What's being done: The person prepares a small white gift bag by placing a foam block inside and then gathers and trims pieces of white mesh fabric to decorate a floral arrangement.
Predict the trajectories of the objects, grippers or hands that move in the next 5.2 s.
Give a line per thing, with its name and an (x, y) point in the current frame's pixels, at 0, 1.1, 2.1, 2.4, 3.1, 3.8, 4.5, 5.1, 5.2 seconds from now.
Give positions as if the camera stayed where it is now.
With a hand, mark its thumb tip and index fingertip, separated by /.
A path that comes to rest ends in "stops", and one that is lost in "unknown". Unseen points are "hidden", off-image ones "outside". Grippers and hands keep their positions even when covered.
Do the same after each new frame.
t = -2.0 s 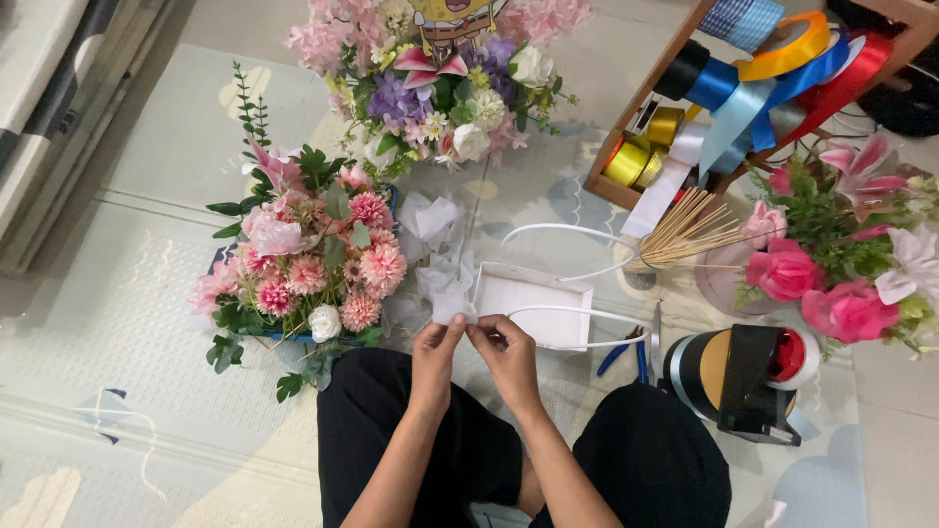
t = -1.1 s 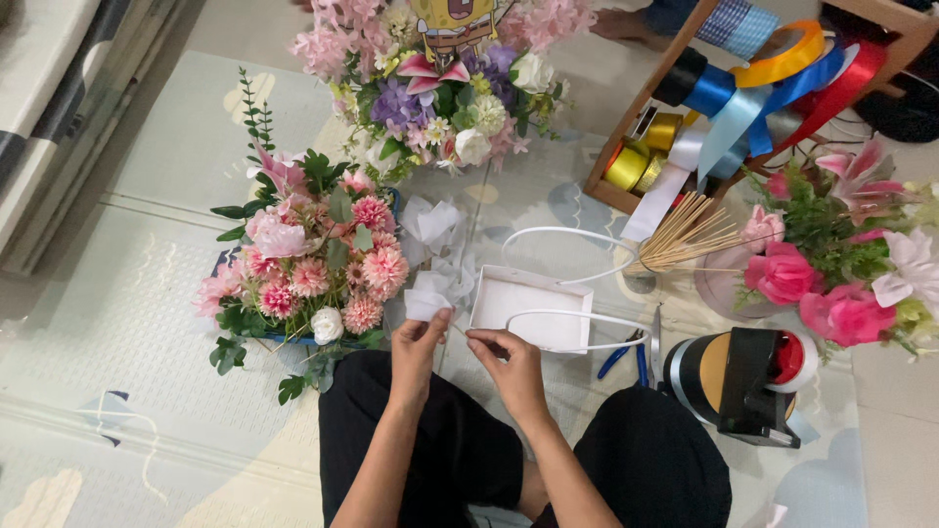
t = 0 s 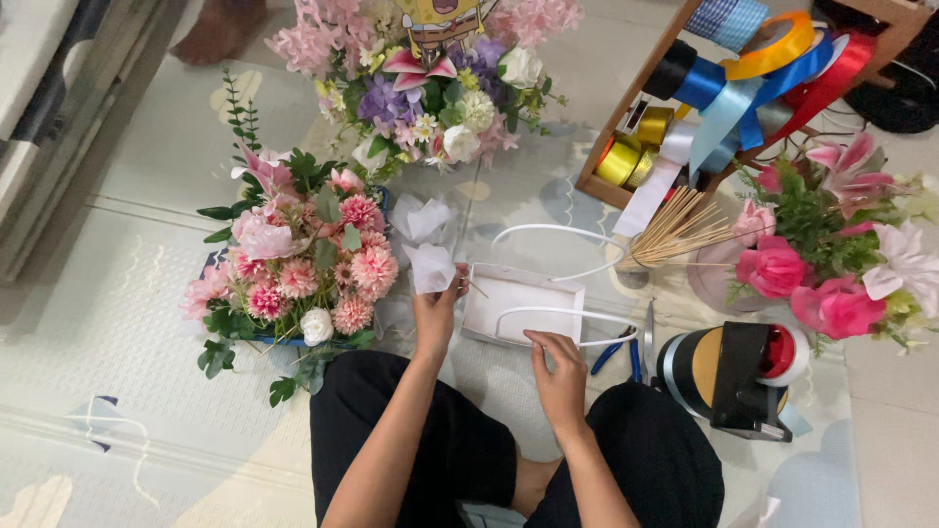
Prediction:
blue-handled cutting pliers: (621, 348) (608, 341) (493, 357) stops
white mesh tuft on a stick: (430, 268) (429, 236) (441, 266) (445, 269) stops
left hand: (457, 272)/(462, 266) (457, 281)/(456, 266) (469, 340)/(471, 304) (470, 345)/(474, 308) (472, 347)/(476, 311) (472, 348)/(477, 311) (476, 347)/(479, 309) (469, 346)/(472, 306) (468, 345)/(471, 305)
right hand: (537, 343)/(524, 331) (589, 350)/(627, 339) (485, 361)/(491, 344) (485, 362)/(489, 345) (487, 359)/(492, 341) (480, 354)/(494, 355) stops

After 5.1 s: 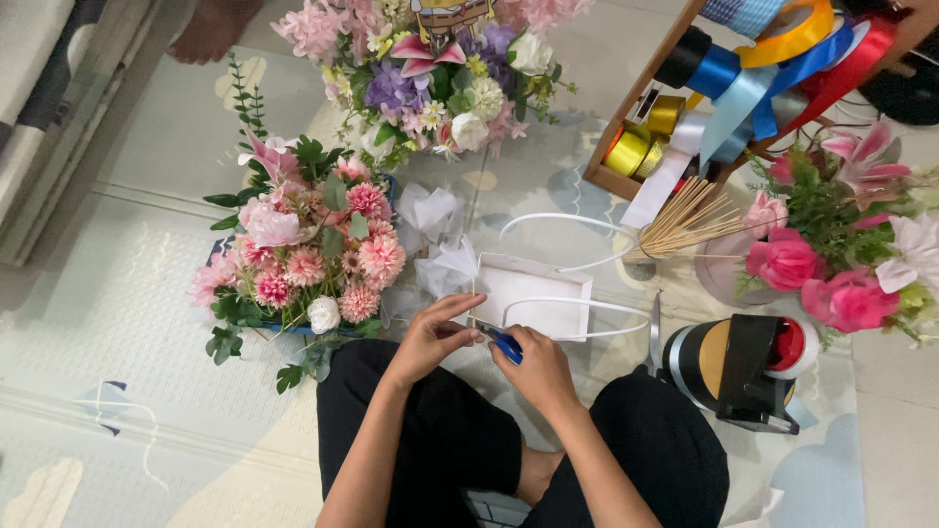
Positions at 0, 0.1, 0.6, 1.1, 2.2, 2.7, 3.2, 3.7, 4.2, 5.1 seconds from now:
blue-handled cutting pliers: (502, 342) (503, 341) (502, 339) (502, 335) (505, 331) (515, 384) (524, 363) (544, 352) stops
white mesh tuft on a stick: (458, 260) (458, 259) (459, 261) (459, 257) (462, 248) (449, 244) (450, 248) (447, 256) (442, 263) (471, 232)
left hand: (478, 334)/(481, 294) (477, 333)/(480, 293) (477, 332)/(482, 293) (477, 331)/(481, 291) (480, 322)/(485, 282) (476, 321)/(476, 276) (480, 320)/(478, 276) (488, 329)/(481, 282) (492, 324)/(481, 284) (491, 271)/(493, 251)
right hand: (492, 347)/(503, 338) (492, 348)/(503, 338) (491, 344)/(500, 335) (486, 342)/(501, 332) (496, 333)/(509, 334) (510, 395)/(527, 372) (525, 383)/(545, 352) (496, 349)/(493, 338) (493, 341)/(498, 330) (509, 384)/(509, 376)

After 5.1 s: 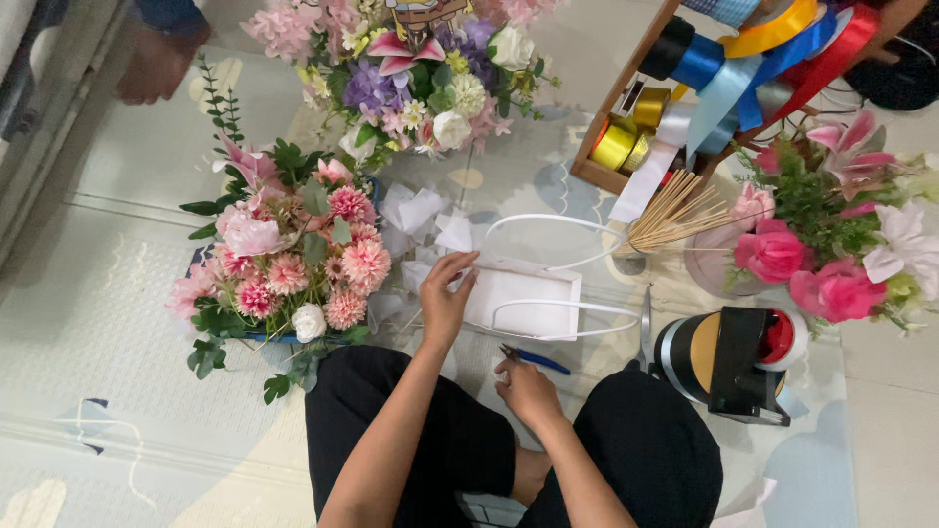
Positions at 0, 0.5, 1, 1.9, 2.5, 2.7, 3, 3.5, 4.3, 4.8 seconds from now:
white mesh tuft on a stick: (453, 233) (453, 236) (464, 242) (461, 243) (460, 241) (457, 244) (459, 245) (462, 249) (455, 254) (461, 242)
left hand: (475, 273)/(476, 253) (473, 263)/(456, 263) (478, 272)/(461, 271) (464, 273)/(449, 269) (469, 252)/(433, 227) (467, 253)/(437, 229) (465, 259)/(439, 236) (456, 273)/(438, 230) (401, 299)/(407, 293) (419, 314)/(418, 309)
right hand: (499, 385)/(499, 377) (498, 384)/(498, 375) (499, 384)/(497, 377) (481, 269)/(482, 260) (475, 265)/(475, 262) (473, 267)/(476, 263) (475, 269)/(475, 264) (474, 268)/(476, 261) (475, 271)/(475, 262) (534, 332)/(526, 311)

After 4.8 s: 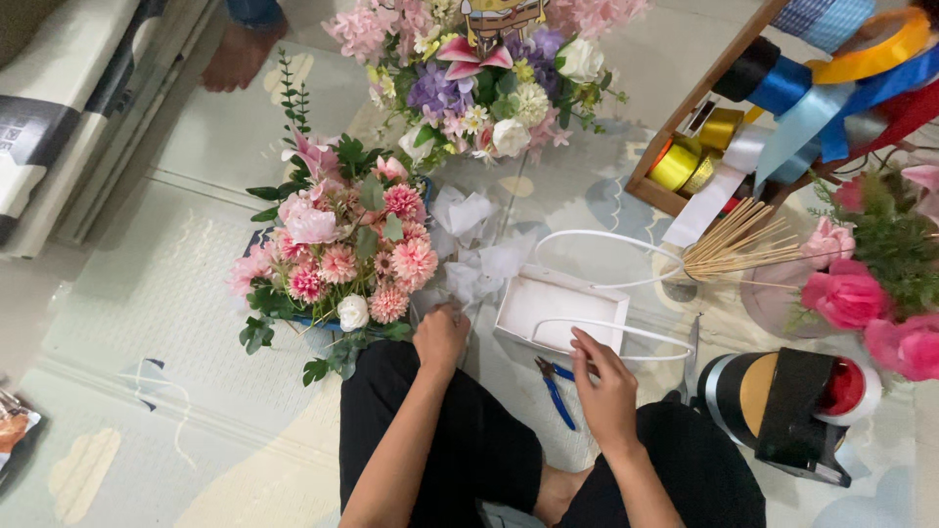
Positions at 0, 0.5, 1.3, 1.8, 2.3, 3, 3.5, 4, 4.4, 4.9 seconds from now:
white mesh tuft on a stick: (433, 301) (435, 297) (434, 275) (447, 281) (468, 272) (488, 267) (492, 266) (496, 265) (494, 273) (494, 279)
left hand: (460, 320)/(458, 314) (465, 310)/(462, 302) (459, 291)/(463, 278) (470, 297)/(480, 290) (490, 289)/(500, 292) (510, 290)/(516, 287) (504, 303)/(495, 260) (509, 278)/(499, 260) (513, 274)/(503, 268) (512, 286)/(498, 283)
right hand: (578, 354)/(572, 332) (587, 372)/(577, 358) (579, 369)/(568, 358) (579, 369)/(567, 357) (577, 348)/(568, 333) (519, 296)/(517, 290) stops

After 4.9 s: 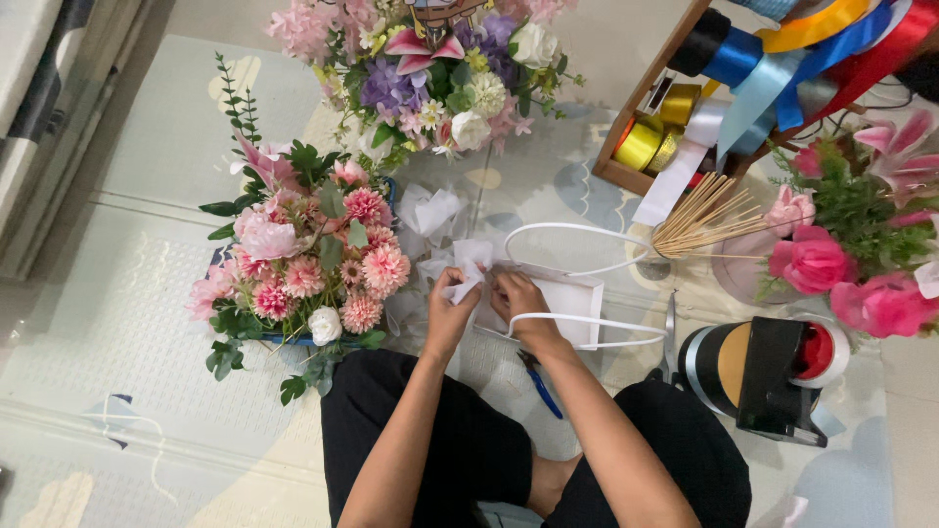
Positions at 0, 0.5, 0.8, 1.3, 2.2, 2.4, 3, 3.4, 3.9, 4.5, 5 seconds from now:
left hand: (483, 285)/(468, 284) (478, 280)/(463, 280) (475, 279)/(457, 270) (475, 277)/(454, 265) (459, 297)/(457, 277) (457, 290)/(455, 276) (450, 279)/(448, 273) (414, 310)/(419, 303) (430, 317)/(430, 315) (435, 312)/(431, 313) (440, 306)/(437, 300)
right hand: (492, 294)/(494, 289) (489, 294)/(490, 285) (486, 291)/(487, 288) (481, 288)/(490, 288) (489, 293)/(497, 291) (489, 293)/(496, 291) (489, 293)/(497, 292) (493, 298)/(496, 293) (536, 326)/(523, 313) (544, 335)/(527, 324) (542, 339)/(524, 327)

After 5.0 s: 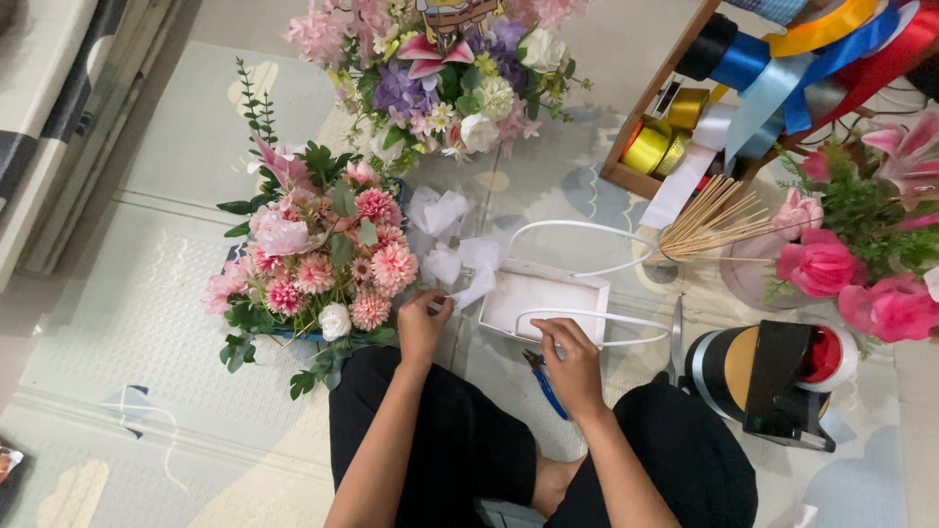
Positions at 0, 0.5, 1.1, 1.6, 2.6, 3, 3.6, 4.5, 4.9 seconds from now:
white mesh tuft on a stick: (442, 264) (427, 264) (434, 272) (463, 257) (464, 288) (463, 291) (462, 295) stops
left hand: (448, 302)/(445, 296) (442, 300)/(437, 294) (466, 291)/(461, 290) (488, 285)/(480, 281) (455, 292)/(453, 281) (458, 292)/(450, 276) (457, 292)/(452, 282) (446, 287)/(449, 281) (446, 287)/(450, 281)
right hand: (547, 332)/(529, 321) (545, 335)/(528, 324) (513, 296)/(509, 289) (494, 288)/(490, 278) (492, 300)/(490, 296) (491, 302)/(491, 299) (494, 308)/(498, 304) stops

